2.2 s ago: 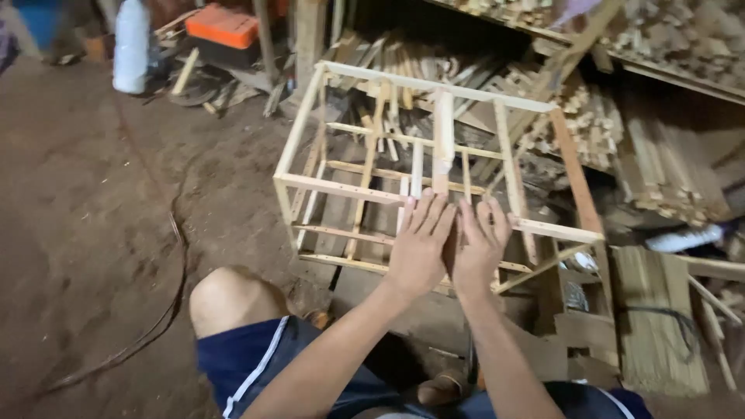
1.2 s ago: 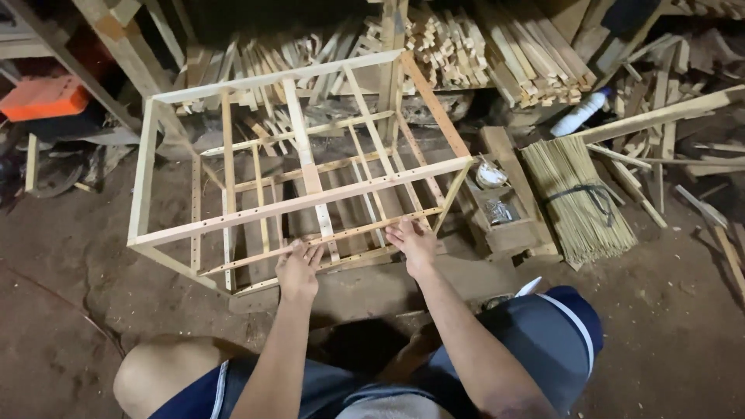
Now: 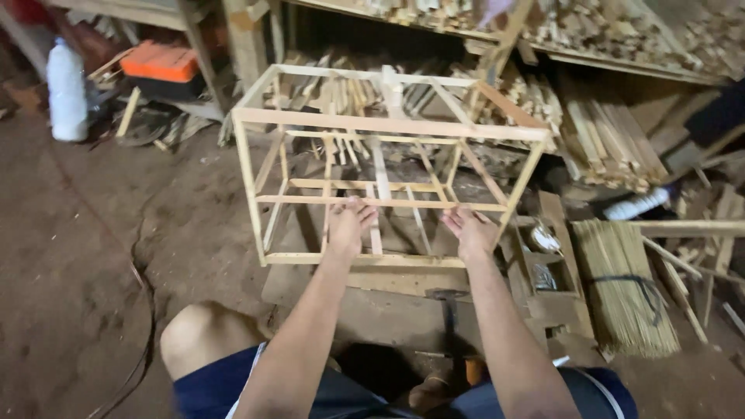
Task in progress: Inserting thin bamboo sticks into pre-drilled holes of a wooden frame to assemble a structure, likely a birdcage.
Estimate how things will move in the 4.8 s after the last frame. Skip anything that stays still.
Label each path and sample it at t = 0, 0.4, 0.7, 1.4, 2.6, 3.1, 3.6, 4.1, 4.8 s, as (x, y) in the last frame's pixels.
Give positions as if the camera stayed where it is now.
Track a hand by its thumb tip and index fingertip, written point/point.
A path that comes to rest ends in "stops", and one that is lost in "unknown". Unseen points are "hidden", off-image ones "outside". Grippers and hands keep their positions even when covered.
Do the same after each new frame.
wooden birdcage frame: (384, 165) (385, 168) (383, 165) (368, 172) (359, 189) (370, 192) (394, 203) (388, 211) (402, 225)
left hand: (356, 200)/(355, 199) (356, 204)/(356, 203) (353, 205)/(354, 204) (329, 207)/(328, 204) (293, 187)/(278, 196) (292, 179)/(288, 185) (316, 189)/(322, 193) (369, 228)/(358, 216) (340, 235)/(332, 209)
right hand: (461, 206)/(462, 209) (459, 213)/(458, 214) (459, 215)/(458, 216) (443, 228)/(443, 231) (478, 215)/(467, 222) (473, 234)/(462, 253) (476, 253)/(470, 266) (541, 208)/(520, 220) (565, 187)/(541, 185)

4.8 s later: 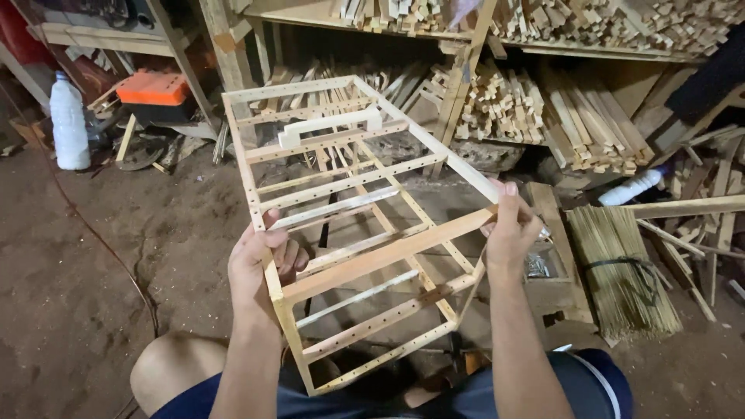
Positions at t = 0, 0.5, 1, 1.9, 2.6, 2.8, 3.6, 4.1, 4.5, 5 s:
wooden birdcage frame: (359, 227) (376, 231) (398, 235) (373, 225) (321, 212) (309, 211) (349, 198) (342, 195) (333, 197) (326, 192)
left hand: (283, 240)/(277, 216) (285, 232)/(282, 207) (300, 226)/(305, 200) (413, 299)/(417, 265) (338, 231)/(327, 232) (288, 235)/(280, 231) (186, 177)/(203, 168) (164, 164)/(176, 156) (147, 156)/(147, 166) (328, 163)/(330, 170)
right hand: (509, 181)/(491, 180) (540, 207)/(524, 202) (576, 230)/(561, 221) (521, 261)/(518, 233) (480, 195)/(464, 194) (459, 170)/(441, 172) (417, 167)/(418, 174) (388, 178)/(384, 177) (367, 188)/(365, 185) (381, 203)/(382, 195)

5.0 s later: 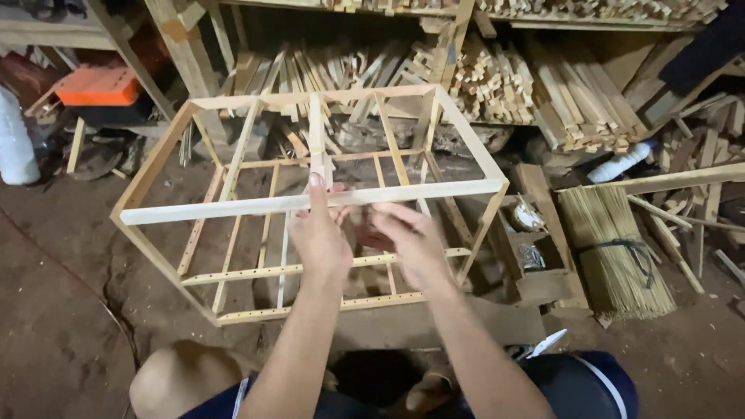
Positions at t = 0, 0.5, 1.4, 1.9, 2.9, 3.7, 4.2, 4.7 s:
wooden birdcage frame: (317, 200) (304, 210) (332, 232) (311, 203) (302, 187) (346, 218) stops
dark metal hammer: outside outside outside outside outside (492, 338) (501, 318) (569, 326)
left hand: (317, 177)/(319, 181) (279, 191)/(277, 205) (223, 150)/(215, 159) (252, 157)/(256, 159) (334, 201)/(327, 198) (490, 275)/(482, 265) (490, 288)/(477, 281) (530, 285)/(522, 278)
right hand: (378, 215)/(378, 204) (522, 170)/(516, 172) (520, 215)/(495, 237) (508, 162)/(510, 164) (503, 184)/(484, 194) (470, 313)/(476, 304) (464, 332)/(481, 334) (528, 344)/(537, 351)

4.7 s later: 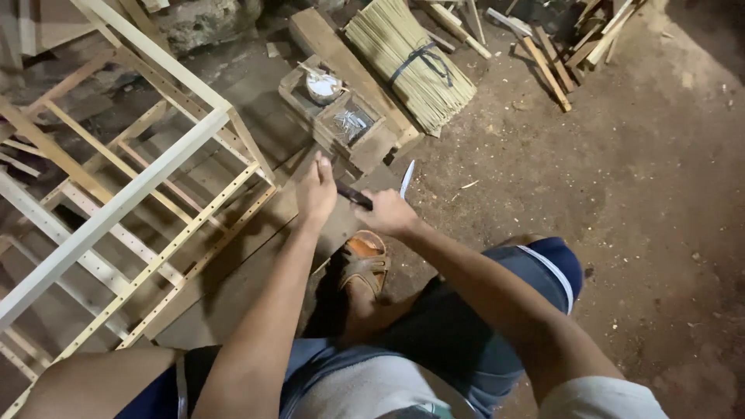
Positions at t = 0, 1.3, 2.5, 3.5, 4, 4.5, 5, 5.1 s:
dark metal hammer: (353, 196) (423, 167) (410, 166) stops
wooden box with nails and glue cup: (341, 114) (341, 114) (338, 120) (489, 151) (483, 174) (470, 178) stops
left hand: (325, 161)/(320, 155) (400, 153)/(392, 139) (337, 141)/(317, 133) (467, 167)/(462, 151) (447, 150)/(436, 140) (410, 87)/(394, 81) (400, 92)/(384, 95) (398, 93)/(381, 99)
right hand: (357, 213)/(368, 210) (421, 180)/(425, 185) (360, 109)/(370, 119) (508, 163)/(507, 157) (499, 190)/(505, 188) (430, 78)/(446, 60) (429, 85)/(431, 79) (426, 87)/(428, 81)

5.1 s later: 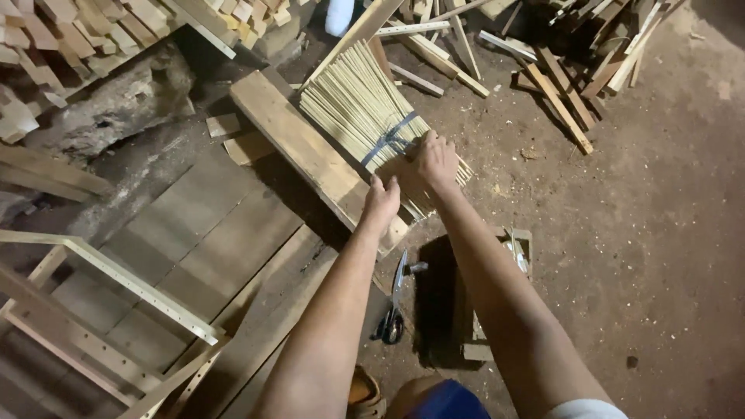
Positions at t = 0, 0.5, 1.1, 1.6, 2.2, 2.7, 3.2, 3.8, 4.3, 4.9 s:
handful of thin bamboo sticks: hidden hidden hidden hidden hidden (406, 141) (401, 145) (401, 149) (420, 175) (380, 240)
left hand: (395, 180)/(374, 178) (398, 195)/(392, 190) (418, 201)/(393, 162) (420, 223)/(400, 181) (417, 225)/(396, 182) (416, 227)/(398, 183) (415, 226)/(397, 211) (416, 228)/(402, 215) (415, 228)/(399, 217) (352, 243)/(394, 229)
right hand: (430, 155)/(431, 147) (408, 158)/(420, 142) (425, 156)/(424, 161) (427, 170)/(422, 168) (425, 196)/(444, 182) (423, 212)/(455, 195) (424, 216)/(443, 211) (430, 231)/(446, 230) (446, 270)/(455, 267) (407, 344)/(407, 329)

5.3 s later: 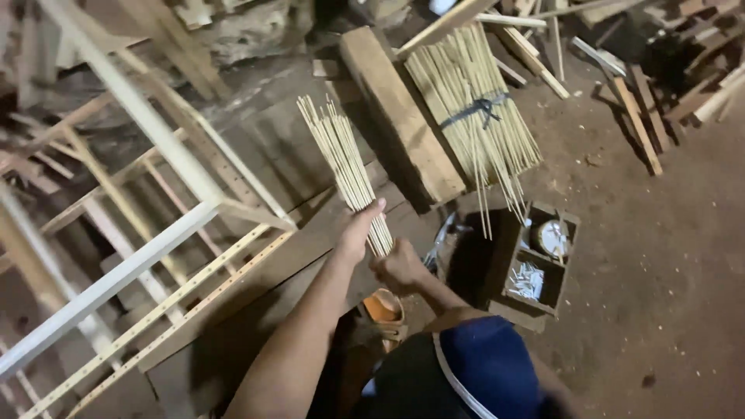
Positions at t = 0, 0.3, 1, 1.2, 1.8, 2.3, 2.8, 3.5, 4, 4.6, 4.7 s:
wooden birdcage frame: (116, 221) (116, 221) (116, 221) (116, 221) (116, 221) (116, 221) (116, 221) (116, 221) (116, 221) (58, 226) (75, 214)
handful of thin bamboo sticks: (347, 175) (326, 182) (328, 192) (340, 196) (309, 216) stops
single thin bamboo stick: hidden hidden hidden (359, 169) (262, 212) (185, 214) (176, 225) (150, 315) (260, 274) (203, 287) (200, 297)
left hand: (388, 200)/(377, 202) (364, 215)/(345, 211) (324, 244)/(316, 242) (309, 260)/(306, 257) (285, 328)/(293, 322) (239, 342)/(243, 336) (196, 338)/(203, 325) (215, 375)/(224, 380) outside outside outside
right hand: (370, 263)/(375, 272) (361, 216)/(368, 232) (361, 228)/(366, 229) (359, 230)/(371, 225) (263, 289)/(280, 275) (194, 358)/(198, 344) (176, 340)/(165, 336) (187, 378)/(205, 376) (305, 323)/(300, 319) (224, 321)/(238, 324) (215, 327)/(230, 334)

